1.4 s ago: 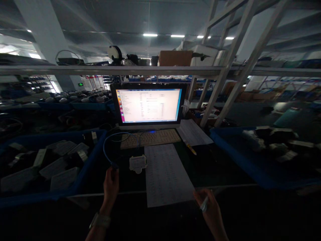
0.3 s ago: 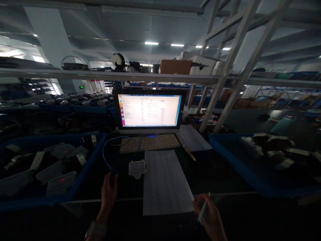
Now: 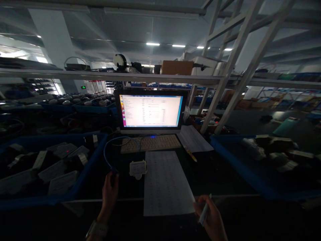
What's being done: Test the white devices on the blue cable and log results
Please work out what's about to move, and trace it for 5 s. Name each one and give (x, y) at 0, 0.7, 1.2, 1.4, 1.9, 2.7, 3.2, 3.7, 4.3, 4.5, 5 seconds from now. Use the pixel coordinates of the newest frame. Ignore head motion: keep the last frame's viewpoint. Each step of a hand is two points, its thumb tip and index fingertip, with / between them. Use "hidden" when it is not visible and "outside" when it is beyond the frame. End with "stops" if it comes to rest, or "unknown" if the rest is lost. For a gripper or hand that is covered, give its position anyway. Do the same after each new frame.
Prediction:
white pen: (204, 212) (208, 211) (208, 211) (209, 211) (215, 212) (204, 199) (203, 185) (201, 188) (203, 185) (206, 184) (207, 186)
printed log sheet: (167, 183) (169, 186) (169, 185) (169, 186) (174, 184) (169, 169) (167, 171) stops
blue cable with black probe: (105, 149) (105, 149) (105, 149) (105, 149) (105, 150) (105, 149) (106, 150) (107, 150) (108, 150) (111, 149) (115, 147)
right hand: (194, 202)/(198, 204) (197, 201)/(202, 203) (198, 201)/(202, 203) (198, 201)/(202, 203) (204, 201)/(206, 202) (195, 188)/(199, 189) (195, 175)/(201, 181) (195, 176)/(199, 183) (195, 173)/(201, 182) (197, 172)/(204, 182) (198, 173)/(206, 182)

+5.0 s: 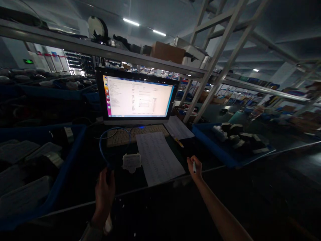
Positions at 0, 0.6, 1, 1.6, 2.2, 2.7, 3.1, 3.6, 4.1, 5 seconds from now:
white pen: (194, 166) (199, 167) (186, 139) (179, 138) (173, 132) (170, 132) (176, 128) (171, 130) (176, 131) (174, 142)
blue cable with black probe: (100, 141) (91, 146) (90, 149) (90, 150) (91, 149) (92, 149) (93, 149) (94, 149) (94, 149) (106, 149)
left hand: (113, 173)/(110, 169) (111, 176)/(106, 175) (110, 177)/(104, 177) (110, 177)/(103, 177) (111, 176)/(104, 175) (111, 176)/(105, 176) (111, 176)/(105, 175) (111, 176)/(105, 175) (111, 175)/(106, 174) (110, 181)/(110, 175)
right hand: (187, 157)/(193, 163) (190, 157)/(193, 164) (183, 134)/(180, 138) (176, 133)/(176, 137) (182, 133)/(176, 132) (187, 132)/(175, 129) (187, 133)/(175, 129) (187, 133)/(174, 129) (186, 134)/(174, 129) (169, 141)/(167, 139)

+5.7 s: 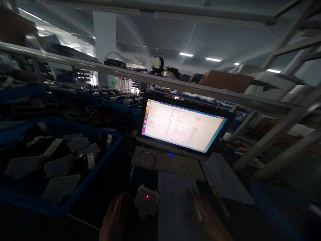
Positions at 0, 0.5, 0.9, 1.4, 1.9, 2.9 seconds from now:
white pen: (197, 209) (205, 190) (206, 196) (213, 201) (201, 196) (215, 197)
left hand: (120, 210)/(126, 197) (118, 212)/(125, 199) (115, 216)/(124, 204) (117, 214)/(124, 204) (117, 214)/(124, 203) (121, 205)/(121, 191)
right hand: (191, 210)/(188, 194) (191, 182)/(192, 193) (193, 185)/(196, 196) (201, 186)/(202, 198) (186, 190)/(191, 198) (207, 185)/(209, 197)

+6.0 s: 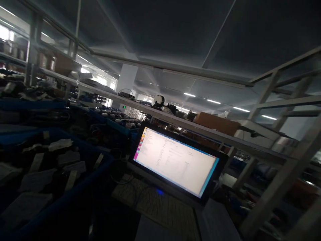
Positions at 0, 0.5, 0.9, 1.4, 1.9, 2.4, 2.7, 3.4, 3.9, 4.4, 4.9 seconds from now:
white pen: hidden outside (125, 233) outside outside outside outside outside outside outside outside
white plastic device: hidden outside outside outside (119, 238) (118, 235) (118, 234) (118, 235) stops

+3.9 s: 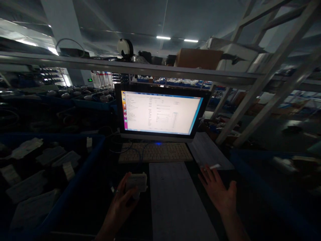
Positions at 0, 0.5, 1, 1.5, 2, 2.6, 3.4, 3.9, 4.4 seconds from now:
white pen: (213, 167) (203, 163) (215, 177) (221, 175) (217, 176) (216, 176) (217, 179) stops
left hand: (134, 195)/(137, 188) (133, 195)/(137, 189) (134, 197)/(138, 188) (134, 196)/(137, 189) (134, 196)/(137, 189) (134, 196)/(138, 187) (134, 197)/(138, 189) (134, 197)/(138, 186) (115, 187)/(110, 192)
right hand: (235, 179)/(213, 167) (234, 180)/(211, 166) (230, 177)/(213, 170) (235, 179)/(214, 169) (230, 178)/(213, 167) (227, 176)/(214, 168) (226, 177)/(215, 175) (224, 177)/(216, 177) (221, 177)/(215, 176)

